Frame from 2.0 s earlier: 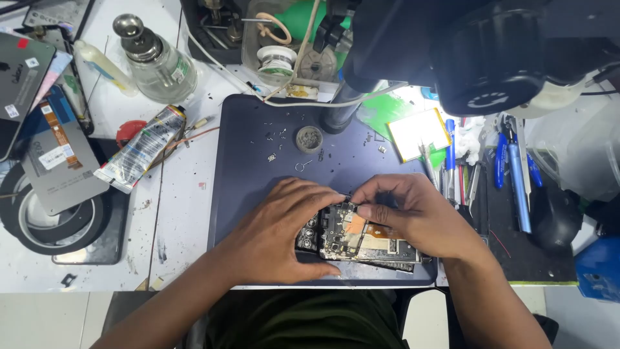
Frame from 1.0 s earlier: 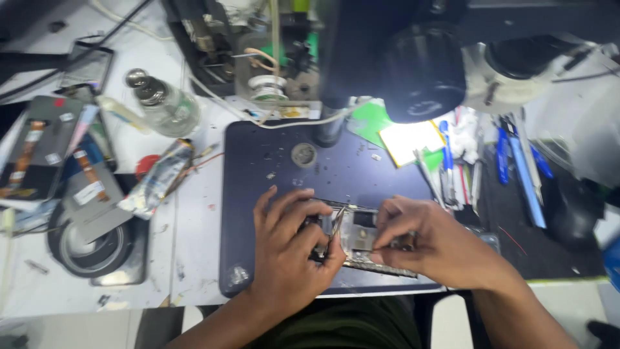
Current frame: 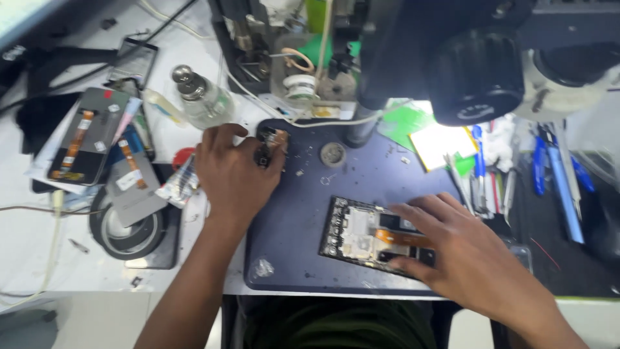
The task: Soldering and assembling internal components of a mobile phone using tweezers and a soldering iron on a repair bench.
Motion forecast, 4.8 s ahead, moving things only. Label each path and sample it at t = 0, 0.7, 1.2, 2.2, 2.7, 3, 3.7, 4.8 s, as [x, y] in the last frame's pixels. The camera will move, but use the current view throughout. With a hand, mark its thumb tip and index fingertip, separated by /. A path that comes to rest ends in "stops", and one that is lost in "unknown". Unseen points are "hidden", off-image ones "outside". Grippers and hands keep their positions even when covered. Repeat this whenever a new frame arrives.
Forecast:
phone frame with orange flex cable: [392, 239] [387, 210] [352, 226] [358, 241] [350, 241] [350, 241] [350, 243] [343, 250]
long metal tweezers: hidden hidden hidden hidden hidden hidden [603, 275] [238, 69]
left hand: [276, 138]/[259, 144] [375, 227]/[357, 174] [349, 207]/[339, 185] [358, 198]/[355, 202] [298, 172]/[292, 174] [256, 167]/[257, 164] [361, 280]/[340, 214] [348, 282]/[335, 224]
right hand: [392, 265]/[387, 207] [368, 238]/[404, 189] [539, 164]/[538, 164] [618, 181]/[600, 187] [584, 182]/[573, 179] [593, 172]/[592, 180] [589, 288]/[576, 265] [207, 77]/[208, 69]

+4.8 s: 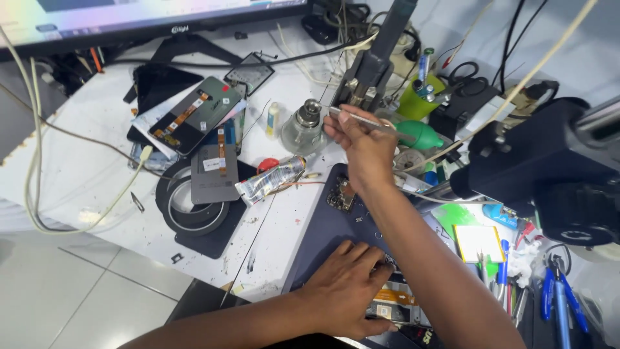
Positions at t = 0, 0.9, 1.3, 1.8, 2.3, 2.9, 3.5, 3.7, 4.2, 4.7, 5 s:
phone frame with orange flex cable: [389, 298] [397, 291] [401, 292] [402, 291] [402, 290] [401, 299] [394, 296] [402, 292] [424, 287] stops
long metal tweezers: [366, 121] [504, 333] [497, 332] [499, 334] [499, 329] [407, 167] [377, 131] [413, 205] [545, 332] [534, 338] [540, 342]
left hand: [391, 329]/[386, 272] [402, 327]/[400, 266] [405, 324]/[405, 267] [408, 323]/[407, 266] [408, 324]/[404, 265] [400, 333]/[400, 265] [395, 330]/[399, 265] [400, 292]/[398, 265] [407, 283]/[419, 282] [415, 287]/[420, 285] [415, 288]/[419, 286]
right hand: [342, 117]/[340, 110] [465, 307]/[462, 301] [461, 307]/[458, 301] [461, 307]/[460, 301] [464, 305]/[463, 298] [361, 155]/[360, 147] [350, 126]/[348, 119] [391, 199]/[385, 195] [500, 319]/[488, 310] [483, 320]/[474, 311] [485, 322]/[478, 312]

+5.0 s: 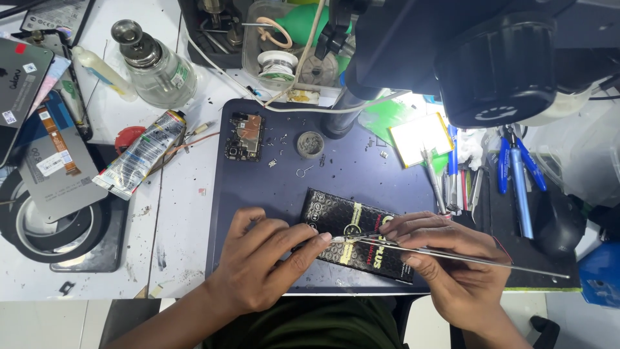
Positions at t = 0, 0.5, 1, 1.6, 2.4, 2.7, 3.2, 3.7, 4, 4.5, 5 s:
phone frame with orange flex cable: [334, 238] [332, 236] [331, 233] [329, 237] [348, 237] [348, 236] [347, 238] [333, 256] [342, 257] [340, 259] [335, 243]
long metal tweezers: [470, 260] [474, 263] [223, 33] [203, 34] [500, 259] [500, 258] [501, 263] [400, 232] [232, 28] [211, 32] [369, 209]
left hand: [324, 238]/[325, 237] [323, 236]/[325, 233] [328, 266]/[324, 208] [326, 276]/[317, 227] [338, 260]/[331, 236] [338, 259]/[331, 236] [337, 259]/[329, 235] [341, 277]/[329, 246] [338, 296]/[325, 251] [334, 292]/[319, 253] [336, 272]/[331, 217]
right hand: [406, 254]/[400, 243] [407, 255]/[404, 240] [157, 50]/[158, 43] [139, 41]/[140, 34] [438, 261]/[429, 249] [438, 258]/[432, 249] [437, 261]/[428, 249] [326, 219]/[320, 206] [172, 35]/[166, 27] [173, 35]/[172, 26] [338, 225]/[326, 215]

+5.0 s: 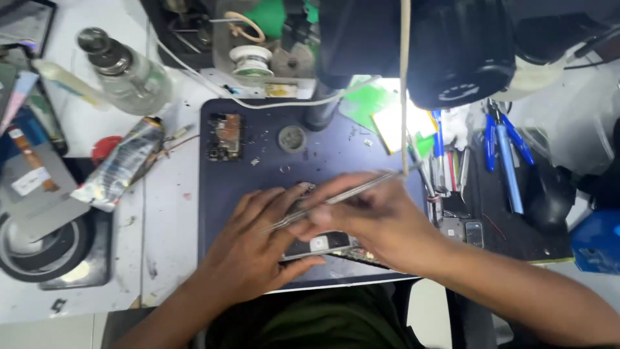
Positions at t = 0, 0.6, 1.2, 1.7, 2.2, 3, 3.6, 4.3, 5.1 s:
phone frame with orange flex cable: [318, 233] [326, 213] [327, 214] [328, 214] [334, 218] [331, 214] [329, 214] [327, 213] [327, 204]
long metal tweezers: [344, 196] [431, 216] [441, 228] [440, 223] [437, 217] [435, 209] [435, 206] [432, 206] [467, 231]
left hand: [322, 262]/[312, 208] [321, 246]/[314, 203] [321, 246]/[313, 203] [322, 247]/[314, 207] [321, 247]/[318, 216] [323, 244]/[315, 212] [322, 246]/[310, 210] [322, 244]/[309, 209] [322, 241]/[311, 206]
right hand: [313, 215]/[301, 206] [393, 226]/[386, 225] [393, 234]/[388, 231] [398, 232]/[391, 228] [396, 227]/[389, 226] [397, 223]/[391, 217] [398, 219]/[394, 215] [397, 216]/[392, 216] [414, 236]/[411, 225]

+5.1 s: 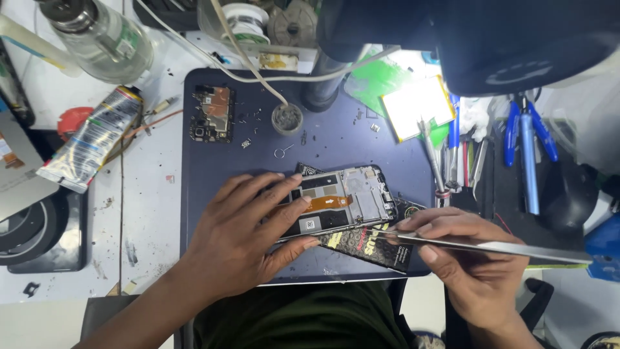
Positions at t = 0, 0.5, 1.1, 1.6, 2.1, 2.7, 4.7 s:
phone frame with orange flex cable: [325, 202] [319, 205] [317, 206] [315, 208] [317, 207] [290, 223] [205, 192]
long metal tweezers: [484, 246] [469, 249] [459, 246] [472, 247] [432, 267] [228, 222] [449, 184]
left hand: [317, 242]/[307, 203] [315, 241]/[305, 205] [310, 238]/[304, 203] [315, 241]/[303, 205] [318, 241]/[303, 206] [306, 255]/[290, 208] [222, 208]/[229, 175]
right hand: [421, 246]/[419, 232] [412, 244]/[415, 233] [406, 240]/[408, 222] [421, 245]/[425, 222] [387, 261]/[394, 246] [151, 225]/[146, 206] [384, 177]/[385, 163]

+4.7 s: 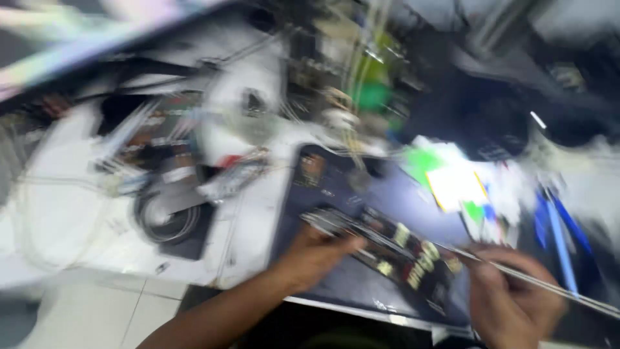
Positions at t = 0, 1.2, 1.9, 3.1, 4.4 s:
phone frame with orange flex cable: [356, 231] [402, 271] stops
long metal tweezers: [533, 281] [530, 342] [512, 344] [460, 320] [489, 304]
left hand: [365, 244]/[373, 226] [405, 280]/[407, 272] [401, 277]/[407, 266] [400, 278]/[400, 269] [405, 276]/[404, 271]
right hand: [481, 262]/[482, 254] [472, 311]/[469, 301] [462, 312]/[466, 302] [436, 303]/[445, 293] [467, 292]/[459, 276]

